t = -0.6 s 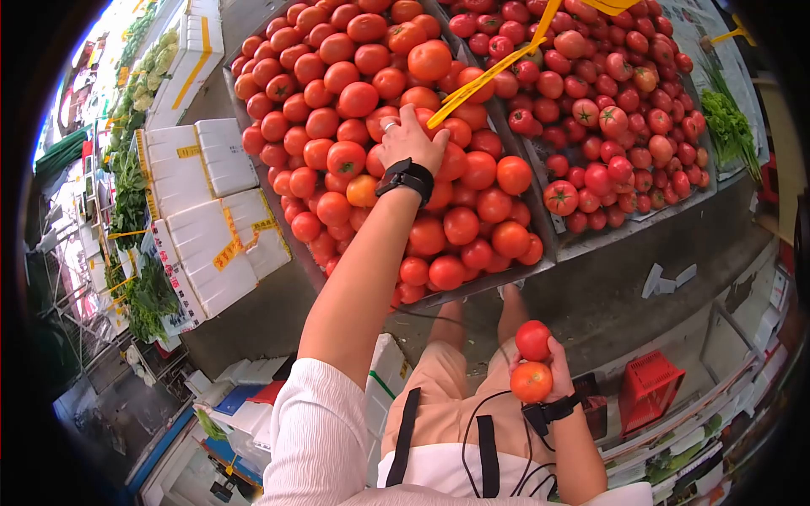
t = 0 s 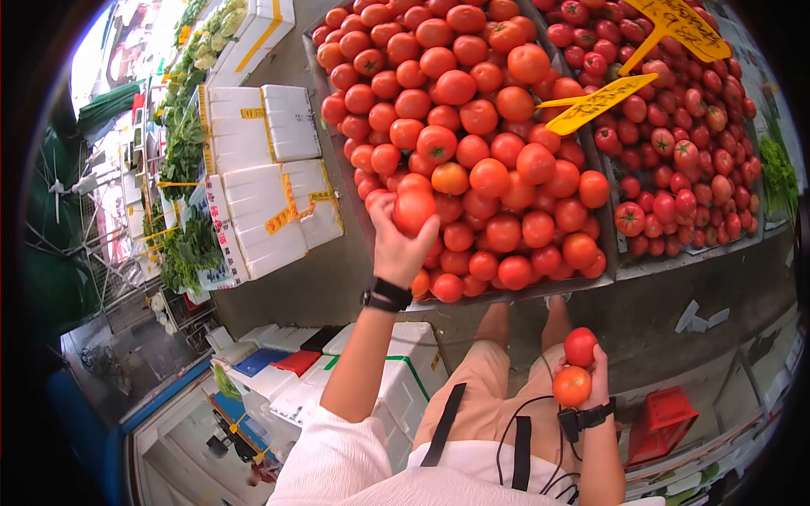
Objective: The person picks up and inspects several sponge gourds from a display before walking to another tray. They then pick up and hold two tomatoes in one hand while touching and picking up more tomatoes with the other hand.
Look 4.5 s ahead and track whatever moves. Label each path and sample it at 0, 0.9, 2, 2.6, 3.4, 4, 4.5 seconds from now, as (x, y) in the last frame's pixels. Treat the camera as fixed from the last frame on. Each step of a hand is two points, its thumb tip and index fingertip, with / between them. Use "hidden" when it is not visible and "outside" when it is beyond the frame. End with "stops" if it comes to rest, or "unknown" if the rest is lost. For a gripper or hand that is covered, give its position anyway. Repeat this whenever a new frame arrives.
red tomato: (581, 347) (526, 348) (543, 348) (540, 346) (541, 348) (546, 347) (534, 341)
orange-red tomato: (572, 386) (523, 388) (538, 387) (535, 385) (535, 386) (540, 386) (525, 379)
large red tomato: (414, 210) (424, 269) (403, 245) (403, 230) stops
round red tomato: (386, 158) (386, 158) (386, 158) (386, 158) (386, 158) (383, 159) (359, 164)
left hand: (439, 224)/(397, 195) (434, 285)/(417, 257) (418, 251)/(387, 234) (449, 302)/(436, 274) (437, 290)/(424, 259) (393, 173)/(373, 145) (373, 174)/(350, 150)
right hand: (601, 344)/(572, 352) (545, 343)/(520, 352) (562, 345)/(537, 353) (562, 341)/(533, 355) (561, 344)/(534, 355) (565, 345)/(540, 351) (552, 340)/(529, 344)

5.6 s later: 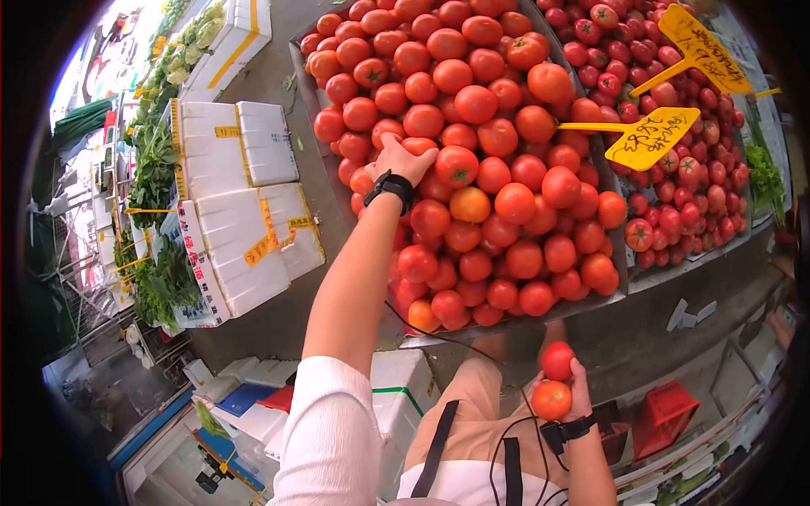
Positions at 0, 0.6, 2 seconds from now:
oval red tomato: (418, 151) (370, 157) (415, 156)
left hand: (437, 150)/(393, 139) (388, 163)/(357, 139) (411, 181)/(393, 152)

